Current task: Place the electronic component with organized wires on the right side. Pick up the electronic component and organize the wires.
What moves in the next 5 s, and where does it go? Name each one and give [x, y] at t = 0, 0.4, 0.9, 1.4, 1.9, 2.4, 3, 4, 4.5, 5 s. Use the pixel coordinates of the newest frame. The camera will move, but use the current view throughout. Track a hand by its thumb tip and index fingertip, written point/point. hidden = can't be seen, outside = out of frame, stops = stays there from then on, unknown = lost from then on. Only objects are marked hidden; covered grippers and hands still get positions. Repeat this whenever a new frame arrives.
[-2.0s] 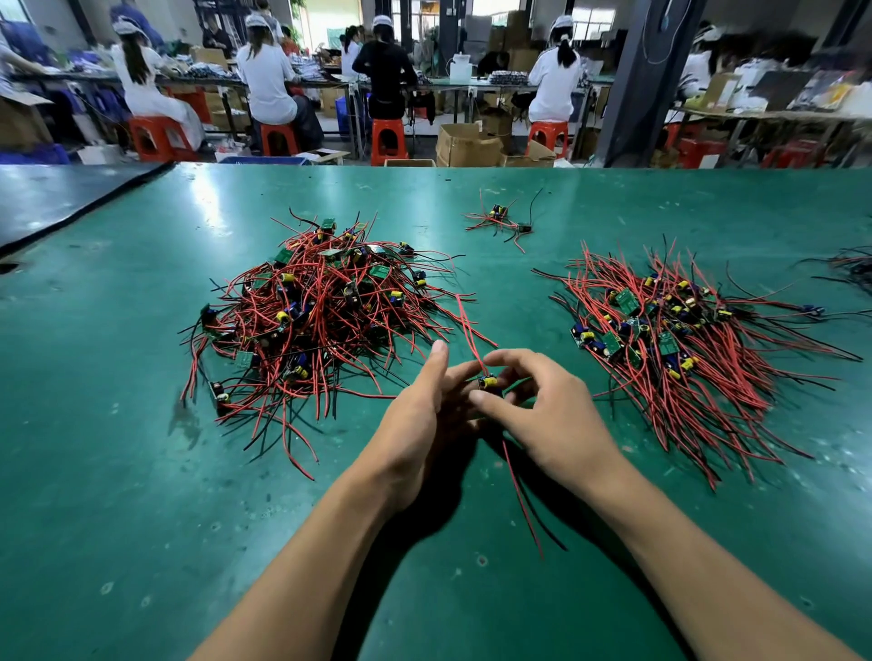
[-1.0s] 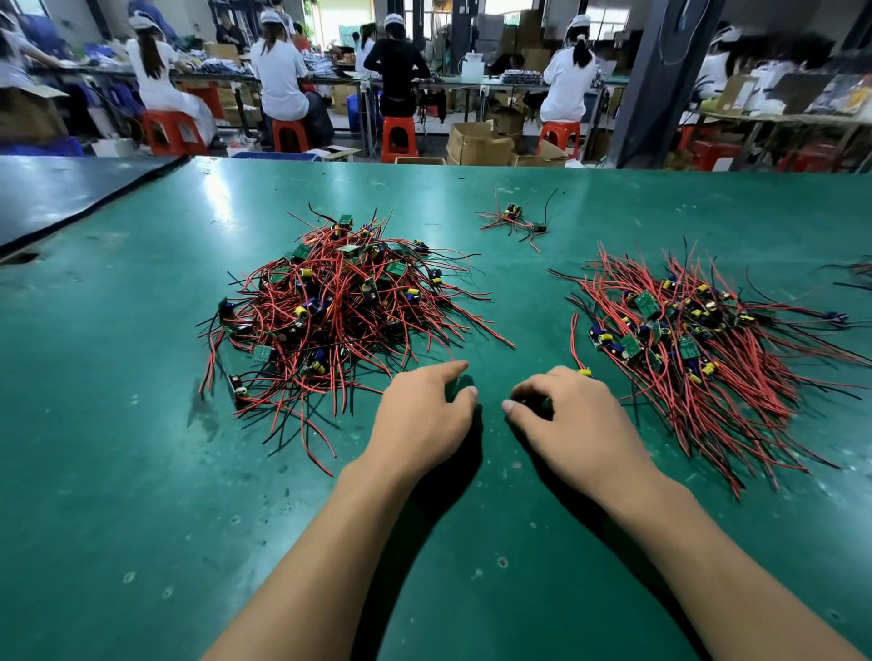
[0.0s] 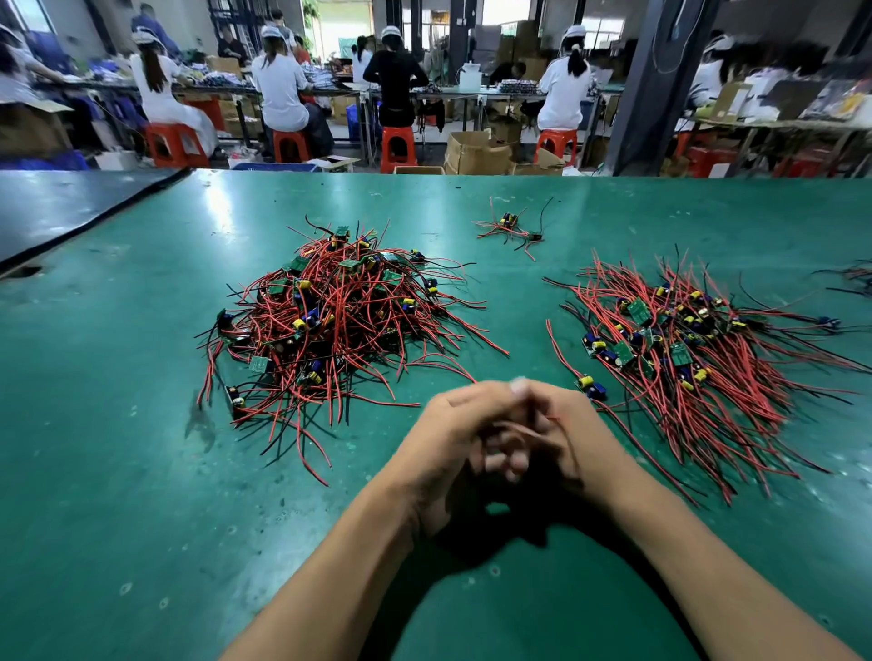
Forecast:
small circuit board with red and black wires: [471, 366] [510, 362] [499, 378] [510, 409] [511, 428] [502, 437] [503, 437] [502, 459] [497, 455] [490, 442]
left hand: [518, 376]/[529, 396] [486, 363]/[506, 398] [503, 382]/[493, 377] [507, 395]/[503, 401] [519, 413]/[518, 416] [512, 412]/[525, 420] [520, 414]/[530, 422] [528, 435]/[532, 445] [529, 428]/[526, 443] [508, 413]/[521, 428]
right hand: [492, 413]/[481, 416] [541, 359]/[512, 345] [508, 375]/[485, 366] [504, 381]/[476, 385] [502, 383]/[497, 393] [496, 387]/[477, 394] [511, 358]/[496, 384] [580, 331]/[589, 360] [579, 322]/[552, 348] [494, 382]/[484, 398]

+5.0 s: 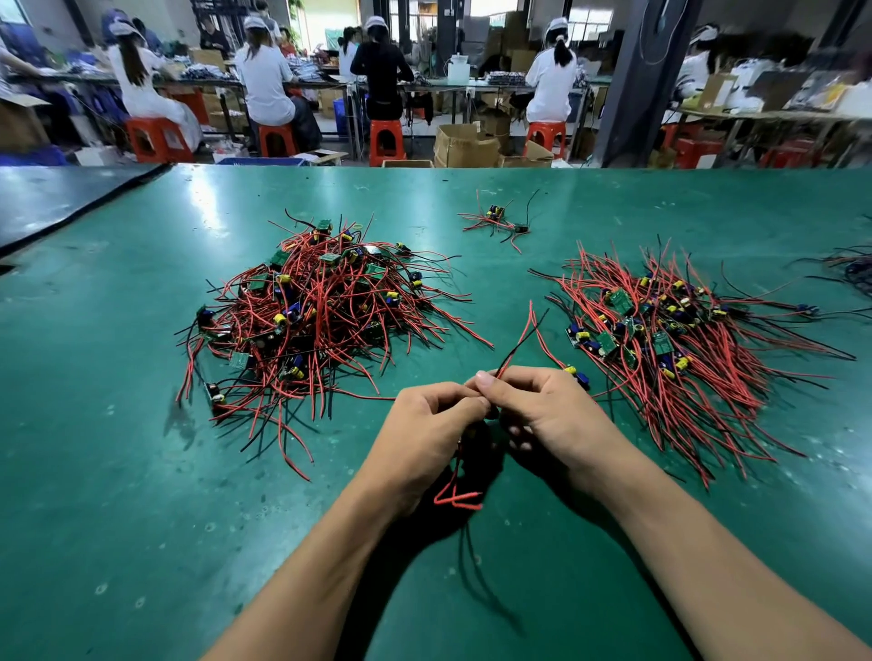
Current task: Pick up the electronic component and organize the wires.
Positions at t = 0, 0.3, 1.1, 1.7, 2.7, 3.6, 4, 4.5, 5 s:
small circuit board with red and black wires: [473, 433] [475, 444] [462, 434] [460, 435] [463, 443] [456, 369] [472, 356] [501, 411] [509, 423]
left hand: [490, 405]/[503, 419] [504, 418]/[510, 434] [490, 409]/[492, 423] [489, 410]/[491, 425] [494, 420]/[497, 436] [457, 370]/[454, 350] [470, 386]/[465, 346] [496, 396]/[494, 403] [503, 413]/[495, 405]
right hand: [476, 374]/[467, 390] [499, 356]/[506, 370] [536, 337]/[537, 343] [561, 320]/[555, 358] [568, 320]/[557, 354] [470, 408]/[483, 407] [491, 351]/[490, 386] [487, 387]/[494, 402] [487, 380]/[470, 384]

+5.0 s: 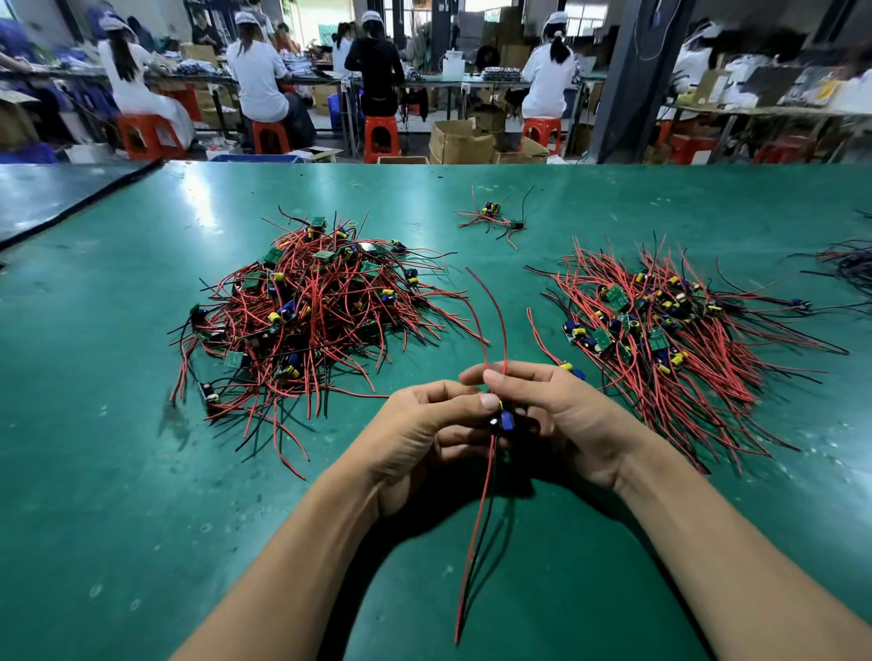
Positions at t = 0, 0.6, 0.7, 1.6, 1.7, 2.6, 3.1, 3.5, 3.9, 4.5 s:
small circuit board with red and black wires: [504, 421] [488, 426] [487, 423] [474, 427] [475, 432] [479, 437] [476, 440] [469, 435] [474, 438] [477, 434]
left hand: [498, 411]/[490, 403] [495, 397]/[497, 402] [488, 396]/[493, 403] [486, 403]/[485, 411] [487, 409]/[485, 416] [491, 414]/[495, 418] [489, 414]/[493, 423] [484, 411]/[486, 419] [491, 414]/[491, 421] [488, 409]/[492, 417]
right hand: [482, 378]/[465, 382] [488, 366]/[478, 377] [476, 377]/[466, 390] [530, 339]/[524, 336] [528, 339]/[529, 337] [486, 362]/[483, 380] [543, 340]/[534, 368] [543, 340]/[559, 367] [549, 320]/[547, 342] [486, 354]/[470, 385]

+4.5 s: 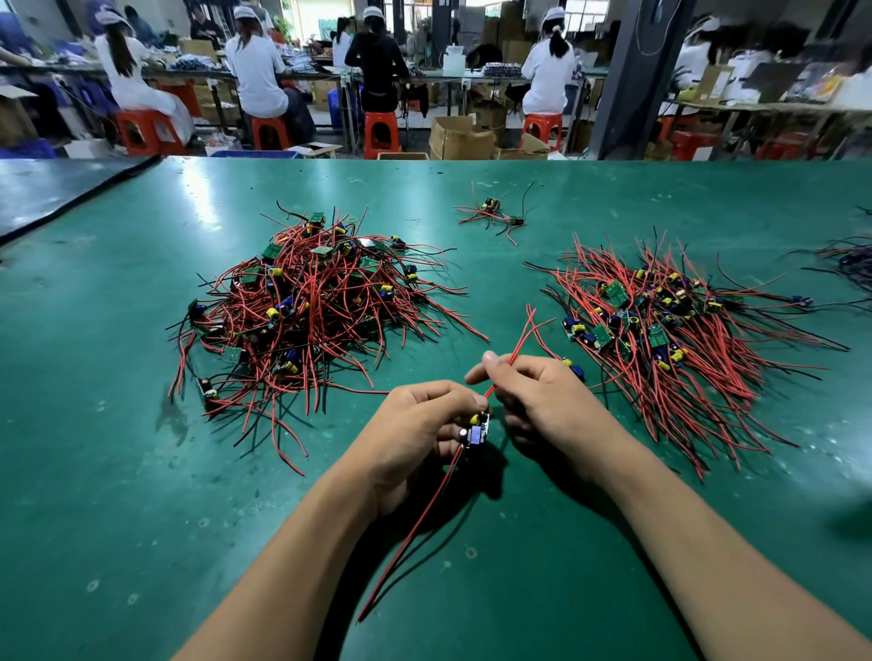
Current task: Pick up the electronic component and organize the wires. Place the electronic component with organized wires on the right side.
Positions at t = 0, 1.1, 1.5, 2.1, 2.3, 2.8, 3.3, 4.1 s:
small circuit board with red and black wires: [476, 431] [478, 437] [483, 423] [496, 377] [551, 350] [538, 347] stops
left hand: [487, 406]/[491, 413] [494, 412]/[495, 426] [480, 377]/[497, 405] [439, 342]/[482, 365] [444, 348]/[487, 373] [441, 370]/[448, 365] [399, 380]/[378, 380] [442, 385]/[450, 380]
right hand: [485, 351]/[468, 381] [547, 316]/[522, 342] [573, 301]/[523, 334] [481, 378]/[484, 357] [530, 355]/[542, 333] [490, 375]/[499, 385] [492, 373]/[502, 381] [490, 387]/[499, 371]

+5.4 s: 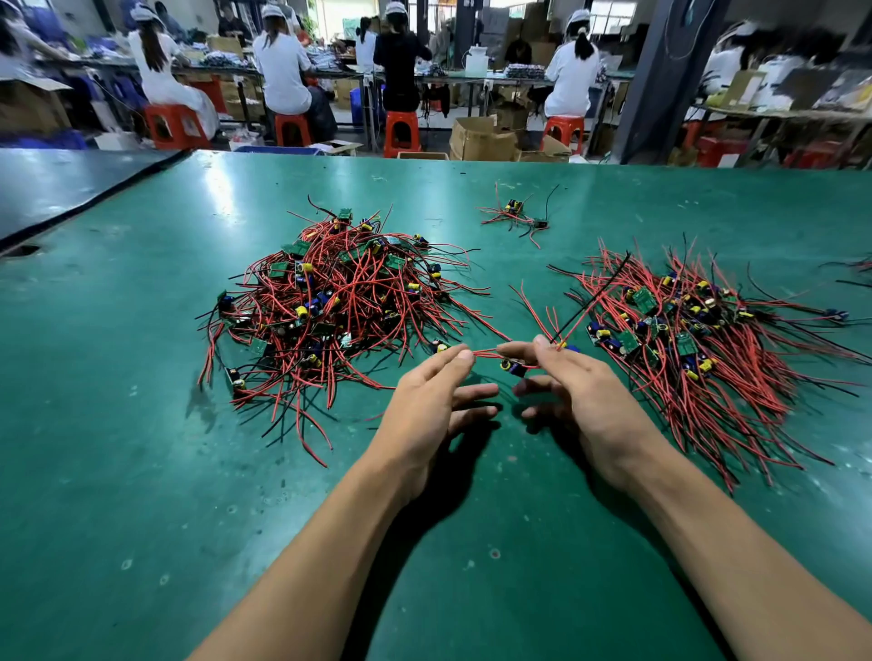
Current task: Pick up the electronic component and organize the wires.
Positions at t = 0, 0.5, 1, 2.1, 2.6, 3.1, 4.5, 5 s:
small circuit board with red and black wires: [514, 367] [529, 345] [591, 330] [523, 397] [513, 409] [528, 416] [506, 408] [508, 418]
small circuit board with red and black wires: [437, 346] [436, 338] [464, 370] stops
left hand: [470, 352]/[476, 346] [462, 352]/[449, 330] [436, 326]/[471, 350] [523, 388]/[508, 390] [517, 391]/[528, 391] [521, 395]/[538, 403] [506, 387]/[523, 399] [514, 394]/[527, 409]
right hand: [533, 338]/[497, 350] [574, 312]/[524, 330] [594, 308]/[583, 333] [523, 337]/[490, 364] [513, 371]/[501, 373] [509, 378]/[493, 377] [503, 368]/[511, 373] [533, 344]/[535, 364]

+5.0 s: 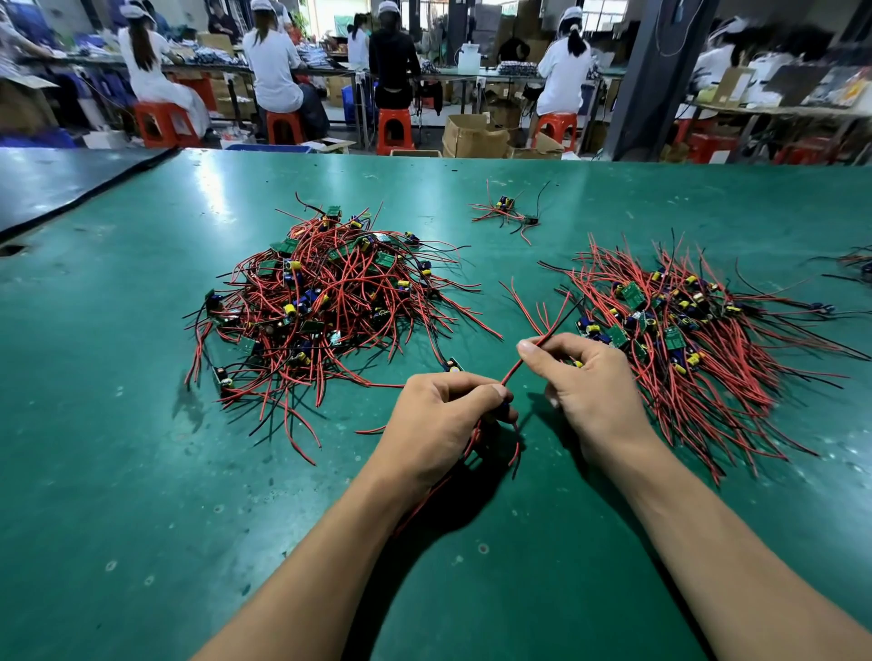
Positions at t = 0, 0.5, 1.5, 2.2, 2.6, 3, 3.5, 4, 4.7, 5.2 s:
small circuit board with red and black wires: [496, 414] [493, 435] [491, 421] [499, 432] [499, 432] [491, 402] [477, 365] [488, 341] [500, 394] [503, 405]
left hand: [501, 390]/[515, 405] [504, 403]/[512, 418] [496, 397]/[509, 407] [509, 404]/[518, 416] [506, 401]/[518, 414] [491, 383]/[499, 372] [474, 363]/[475, 343] [477, 364]/[471, 344] [499, 374]/[493, 379] [500, 399]/[516, 404]
right hand: [521, 340]/[522, 360] [566, 320]/[570, 331] [494, 364]/[488, 381] [563, 316]/[568, 344] [579, 307]/[555, 331] [564, 330]/[541, 342] [475, 394]/[486, 383] [496, 343]/[485, 377] [487, 371]/[484, 376] [494, 357]/[484, 376]

